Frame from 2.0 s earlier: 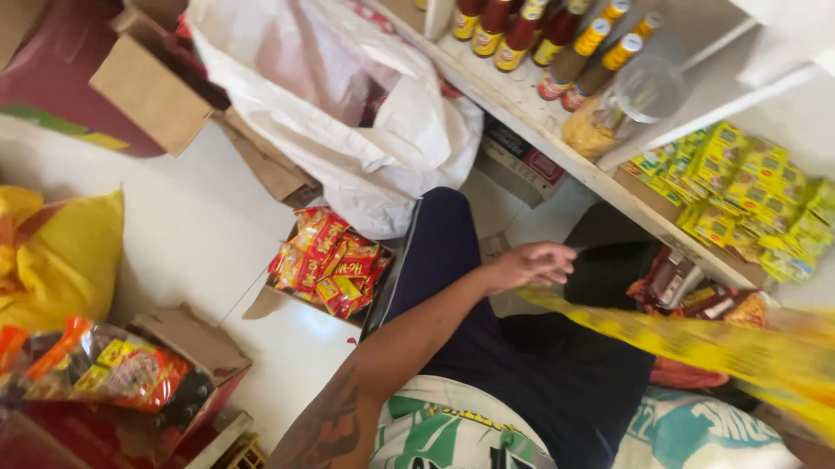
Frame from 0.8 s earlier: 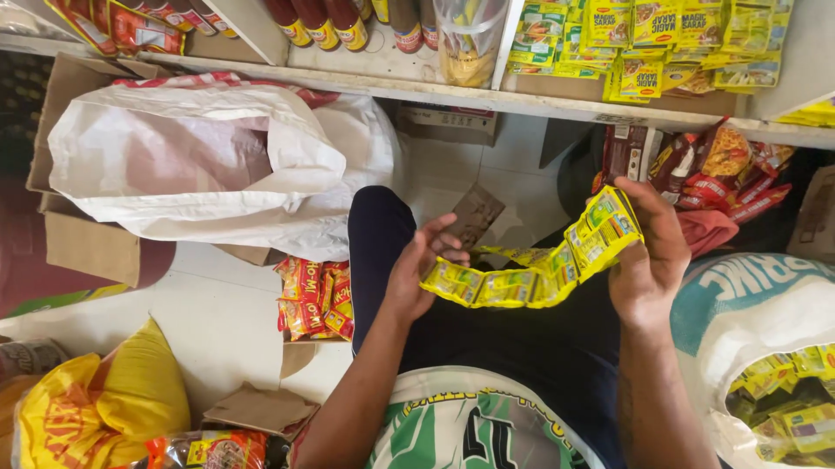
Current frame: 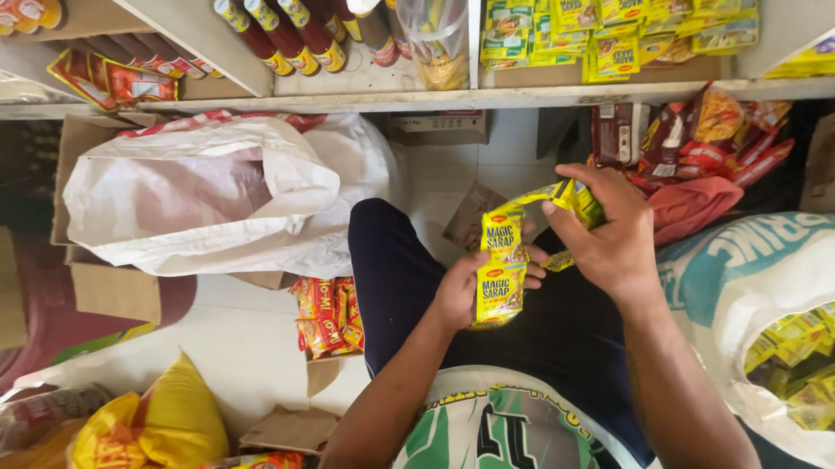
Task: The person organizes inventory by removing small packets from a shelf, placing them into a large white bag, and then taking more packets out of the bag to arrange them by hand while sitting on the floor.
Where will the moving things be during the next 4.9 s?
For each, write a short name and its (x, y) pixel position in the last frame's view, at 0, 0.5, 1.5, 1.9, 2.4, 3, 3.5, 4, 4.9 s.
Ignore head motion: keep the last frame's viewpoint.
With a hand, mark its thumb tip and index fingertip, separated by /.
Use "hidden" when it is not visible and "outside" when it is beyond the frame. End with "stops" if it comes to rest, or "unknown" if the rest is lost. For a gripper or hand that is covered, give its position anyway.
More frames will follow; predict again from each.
strip of yellow Magic Sarap sachets: (515, 234) (494, 237) (479, 220) (461, 211) (463, 227) (415, 218) (444, 234) (472, 231) (480, 242)
left hand: (485, 253)/(531, 228) (458, 221)/(503, 211) (435, 188)/(484, 167) (403, 178)/(459, 150) (377, 177)/(431, 140) (287, 170)/(332, 119) (310, 174)/(359, 127) (412, 187)/(462, 150) (355, 172)/(409, 136)
right hand: (554, 204)/(565, 168) (529, 224)/(540, 190) (504, 234)/(499, 200) (496, 258)/(501, 215) (501, 295)/(494, 263) (495, 306)/(506, 250) (536, 285)/(550, 231) (491, 277)/(527, 206) (588, 269)/(579, 237)

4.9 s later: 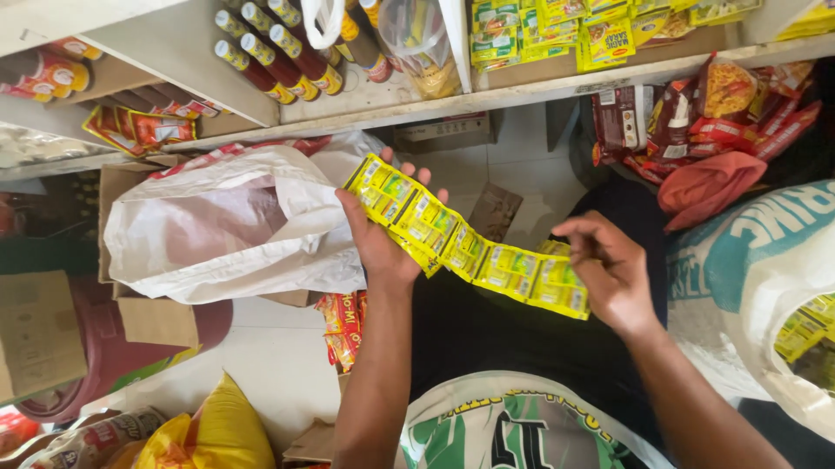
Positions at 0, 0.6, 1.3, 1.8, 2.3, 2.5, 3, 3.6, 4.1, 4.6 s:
strip of yellow Magic Sarap sachets: (465, 248) (551, 241) (520, 223) (493, 261) (498, 267) (503, 274) (523, 251) (497, 254) (495, 254) (449, 234)
left hand: (337, 193)/(387, 153) (359, 189)/(385, 156) (368, 181)/(362, 158) (319, 190)/(353, 152) (361, 177)/(384, 148) (408, 195)/(435, 164) (444, 251)/(517, 221) (439, 243)/(493, 191) (479, 234)/(498, 193) (415, 215)/(444, 178)
right hand: (579, 265)/(563, 234) (757, 200)/(742, 201) (662, 234)/(666, 211) (590, 315)/(594, 302) (609, 318)/(588, 288) (601, 310)/(573, 276) (556, 240)/(538, 210) (512, 266)/(517, 218) (507, 269)/(516, 225) (489, 295)/(506, 231)

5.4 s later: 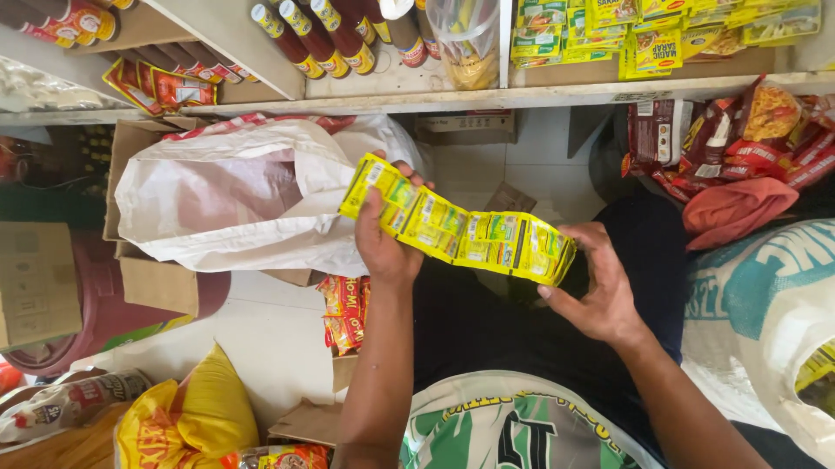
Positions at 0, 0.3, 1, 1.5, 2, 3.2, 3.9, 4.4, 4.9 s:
strip of yellow Magic Sarap sachets: (459, 232) (480, 235) (513, 250) (521, 252) (515, 256) (533, 277) (528, 277) (524, 273) (502, 261)
left hand: (370, 191)/(382, 154) (447, 212)/(453, 173) (486, 234)/(488, 190) (505, 259)/(526, 213) (512, 294)/(526, 215) (529, 311)/(542, 238) (531, 314)/(542, 233) (527, 317)/(537, 228) (514, 311)/(521, 223)
right hand: (543, 287)/(564, 232) (524, 280)/(545, 220) (527, 293)/(544, 223) (500, 262)/(547, 200) (543, 247)/(559, 211) (557, 264)/(545, 216) (540, 264)/(559, 225) (531, 265)/(563, 223) (516, 252)/(546, 204)

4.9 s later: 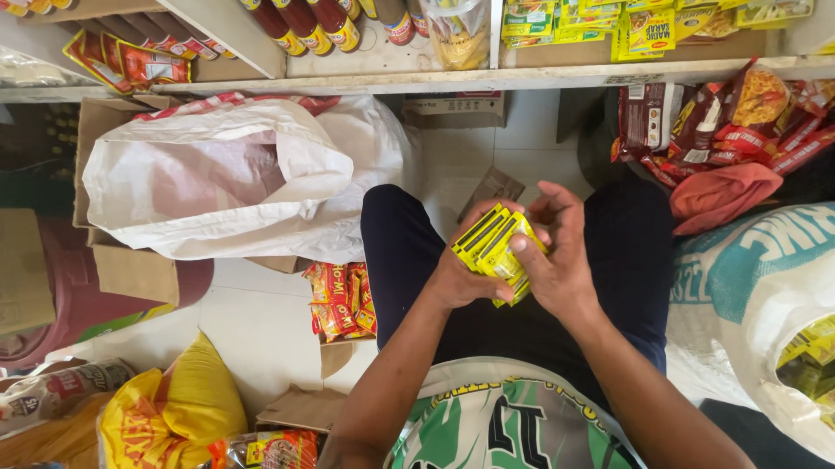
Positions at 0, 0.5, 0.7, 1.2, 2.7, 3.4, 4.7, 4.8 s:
strip of yellow Magic Sarap sachets: (498, 248) (437, 226) (438, 228) (461, 230) (496, 232) (507, 247) (498, 241) (501, 241)
left hand: (512, 299)/(519, 209) (390, 228)/(406, 161) (360, 221)/(372, 159) (343, 219)/(351, 163) (480, 256)/(489, 186) (466, 203)/(494, 190) (496, 216)/(506, 218) (499, 219)/(509, 219)
right hand: (513, 238)/(543, 190) (503, 281)/(507, 234) (501, 305)/(520, 232) (569, 280)/(579, 222) (485, 256)/(518, 191) (543, 201)/(515, 197) (495, 253)/(510, 213) (500, 253)/(513, 215)

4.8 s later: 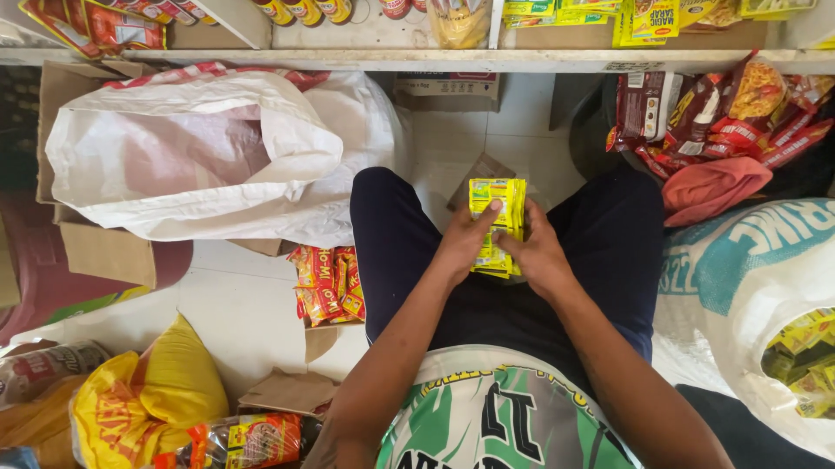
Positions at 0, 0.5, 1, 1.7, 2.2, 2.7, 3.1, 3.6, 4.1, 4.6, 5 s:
strip of yellow Magic Sarap sachets: (496, 225) (505, 221) (497, 215) (534, 210) (533, 228) (527, 230) (523, 227) (511, 216) (480, 233) (475, 222) (497, 207)
left hand: (497, 202)/(505, 203) (479, 201)/(501, 201) (483, 199)/(499, 194) (515, 234)/(517, 205) (518, 249)/(521, 206) (517, 257)/(511, 195) (515, 249)/(512, 197) (494, 206)/(502, 185) (472, 190)/(477, 176) (472, 190)/(476, 173) (481, 194)/(487, 174)
right hand: (495, 237)/(509, 198) (508, 228)/(511, 196) (500, 275)/(503, 225) (625, 125)/(616, 128) (598, 157)/(575, 161) (548, 258)/(560, 193) (527, 284)/(539, 205) (522, 254)/(517, 232) (492, 304)/(485, 291) (487, 291)/(478, 281) (526, 211)/(534, 189)

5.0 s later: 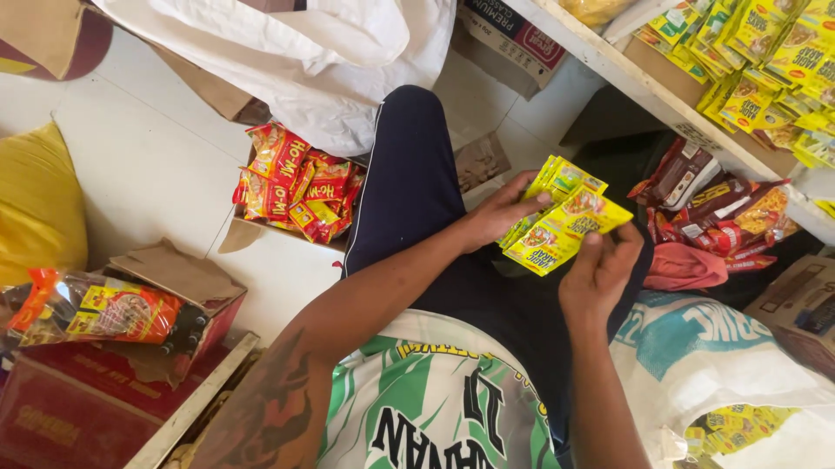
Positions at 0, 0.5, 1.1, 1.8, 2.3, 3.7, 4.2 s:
strip of yellow Magic Sarap sachets: (558, 216) (555, 209) (553, 200) (528, 201) (529, 198) (533, 210) (526, 211)
left hand: (549, 196)/(556, 179) (544, 189)/(550, 173) (554, 197)/(545, 171) (507, 153)/(525, 171) (505, 146)/(534, 169) (519, 152)/(551, 184) (525, 158)/(540, 183)
right hand: (594, 237)/(612, 221) (573, 220)/(593, 197) (559, 207)/(564, 188) (505, 222)/(570, 195) (507, 228)/(561, 202) (514, 236)/(557, 217) (517, 237)/(549, 216)

